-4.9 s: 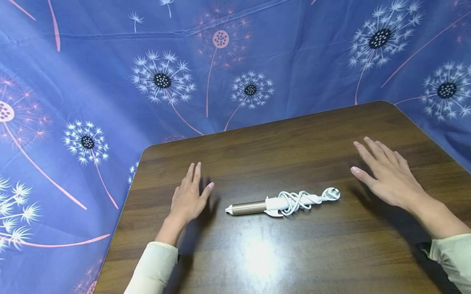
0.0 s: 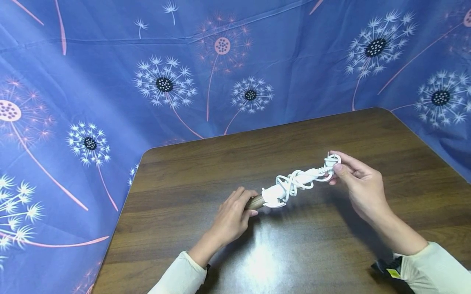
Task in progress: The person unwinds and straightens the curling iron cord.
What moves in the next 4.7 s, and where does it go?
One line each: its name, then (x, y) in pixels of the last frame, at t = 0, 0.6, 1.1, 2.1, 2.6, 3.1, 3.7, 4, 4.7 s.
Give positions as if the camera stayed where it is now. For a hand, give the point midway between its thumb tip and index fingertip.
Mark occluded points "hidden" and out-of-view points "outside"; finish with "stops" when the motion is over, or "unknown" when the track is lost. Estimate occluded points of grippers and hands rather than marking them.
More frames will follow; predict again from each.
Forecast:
right hand: (342, 161) (337, 155) (335, 154) (332, 156) (333, 158) (335, 153) (335, 156) (333, 158) (335, 152)

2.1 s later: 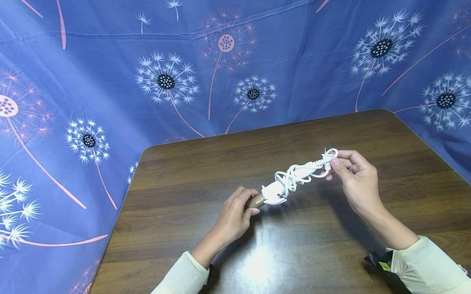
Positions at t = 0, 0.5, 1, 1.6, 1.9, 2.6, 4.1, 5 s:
white curling iron with cord: (278, 187) (279, 187) (280, 186) (281, 187) (282, 188) (280, 185) (275, 188) (264, 185)
left hand: (264, 204) (265, 204) (266, 204) (267, 204) (267, 204) (266, 202) (261, 203) (250, 200)
right hand: (338, 158) (339, 160) (341, 154) (341, 157) (339, 160) (341, 154) (347, 148) (372, 135)

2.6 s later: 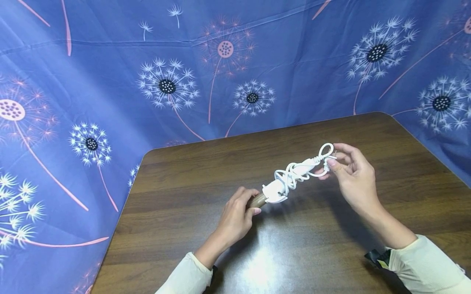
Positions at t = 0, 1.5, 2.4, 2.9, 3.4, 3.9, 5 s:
white curling iron with cord: (278, 186) (273, 189) (263, 186) (263, 190) (261, 192) (256, 188) (248, 184)
left hand: (265, 203) (259, 204) (249, 202) (247, 204) (245, 204) (239, 202) (232, 199)
right hand: (337, 155) (343, 149) (368, 137) (374, 132) (384, 127) (398, 126) (394, 136)

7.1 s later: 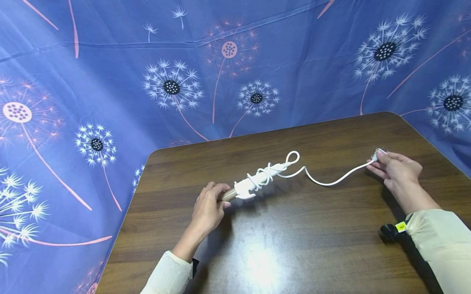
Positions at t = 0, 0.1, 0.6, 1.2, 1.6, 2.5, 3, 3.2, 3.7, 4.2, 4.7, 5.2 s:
right hand: (387, 152) (387, 153) (379, 155) (374, 156) (371, 158) (376, 158) (379, 153) (369, 152) (345, 157) (325, 165) (310, 168) (305, 164)

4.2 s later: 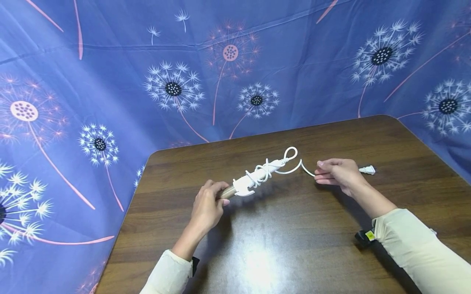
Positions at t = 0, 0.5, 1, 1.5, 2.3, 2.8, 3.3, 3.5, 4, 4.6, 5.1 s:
white curling iron with cord: (249, 180) (250, 181) (250, 182) (251, 187) (244, 183) (241, 181) (244, 188) (243, 188) (240, 189) (233, 185) (225, 178)
left hand: (233, 196) (234, 197) (234, 197) (234, 201) (228, 200) (225, 198) (227, 201) (227, 202) (222, 203) (216, 201) (211, 196)
right hand: (323, 165) (308, 168) (303, 165) (313, 154) (327, 147) (329, 146) (335, 140) (338, 138) (350, 133) (356, 133) (346, 138)

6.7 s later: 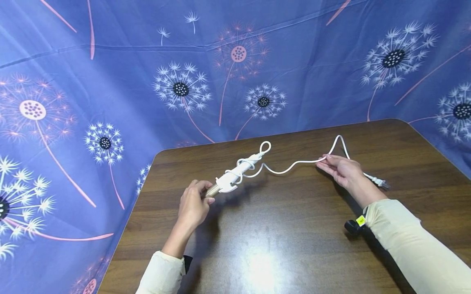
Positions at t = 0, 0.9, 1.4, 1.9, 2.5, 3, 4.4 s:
right hand: (331, 157) (339, 159) (323, 153) (297, 161) (281, 165) (270, 166) (275, 156)

